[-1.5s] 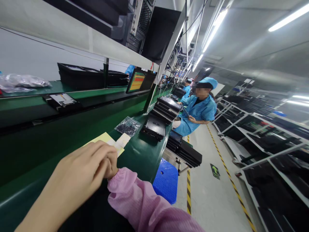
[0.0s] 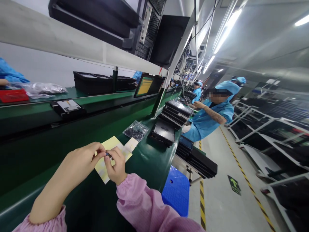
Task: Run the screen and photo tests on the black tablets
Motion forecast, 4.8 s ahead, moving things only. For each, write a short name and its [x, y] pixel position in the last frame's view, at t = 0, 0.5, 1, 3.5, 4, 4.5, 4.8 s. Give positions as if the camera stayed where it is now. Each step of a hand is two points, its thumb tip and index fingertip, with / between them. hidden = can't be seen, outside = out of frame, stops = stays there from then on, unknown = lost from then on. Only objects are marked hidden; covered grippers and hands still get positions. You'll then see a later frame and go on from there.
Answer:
blue pen: [109, 155] [107, 156] [107, 151] hidden hidden [93, 159] [95, 154]

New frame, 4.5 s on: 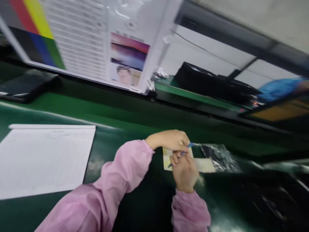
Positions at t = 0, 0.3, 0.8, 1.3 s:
right hand: [191, 151]/[179, 151] [182, 150]/[180, 147] stops

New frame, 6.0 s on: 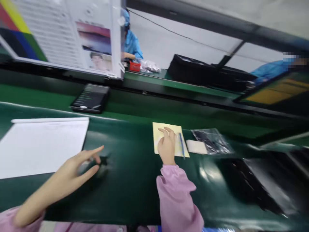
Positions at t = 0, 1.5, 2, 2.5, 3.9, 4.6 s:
white paper pad: [44, 146] [46, 146] [31, 147] [16, 147] outside outside
black tablet: [91, 98] [91, 98] [91, 98] [91, 98] [121, 137] [119, 149]
left hand: [93, 163]/[97, 151] [65, 127]/[66, 121] unknown
right hand: [164, 139]/[158, 130] [145, 137]/[140, 137] [145, 138]/[140, 138] [145, 138]/[140, 137] [148, 133]/[149, 125] [143, 130]/[141, 126]

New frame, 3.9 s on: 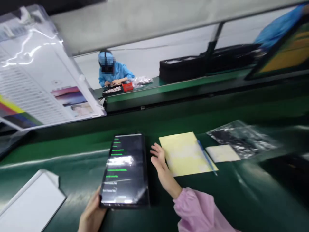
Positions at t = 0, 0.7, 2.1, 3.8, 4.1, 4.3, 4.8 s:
white paper pad: [31, 205] [31, 205] [31, 205] [31, 205] [31, 205] [31, 205] outside
black tablet: [126, 169] [120, 191] [116, 185] [118, 188] [120, 186] [121, 185] [122, 183]
left hand: [97, 194]/[103, 184] [109, 162]/[110, 143] [110, 167]/[112, 147] [111, 163]/[113, 146] [94, 172]/[92, 159] [56, 204]/[57, 188] [21, 226]/[35, 206]
right hand: [151, 156]/[152, 145] [145, 154]/[144, 148] [144, 155]/[143, 151] [140, 159]/[144, 153] unknown

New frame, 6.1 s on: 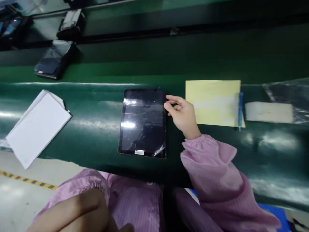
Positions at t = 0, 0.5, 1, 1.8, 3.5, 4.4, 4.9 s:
black tablet: [143, 122] [145, 123] [144, 122] [142, 125] hidden [128, 111] [139, 129]
right hand: [165, 104]/[166, 97] [160, 110]/[167, 97] [150, 116]/[167, 96] [159, 102]/[165, 95] unknown

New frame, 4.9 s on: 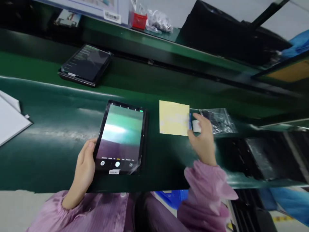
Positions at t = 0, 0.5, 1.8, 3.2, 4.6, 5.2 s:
white foam block: [196, 126] [185, 127] [152, 136] [180, 116] stops
left hand: [91, 140]/[99, 140] [113, 154]/[101, 136] [115, 158]/[99, 133] [99, 115]/[105, 109] [103, 114]/[109, 110] [105, 117]/[108, 109]
right hand: [189, 129]/[191, 115] [179, 134]/[198, 117] [148, 144]/[153, 128] [155, 122]/[151, 115] [152, 123]/[151, 117] [133, 125]/[149, 108]

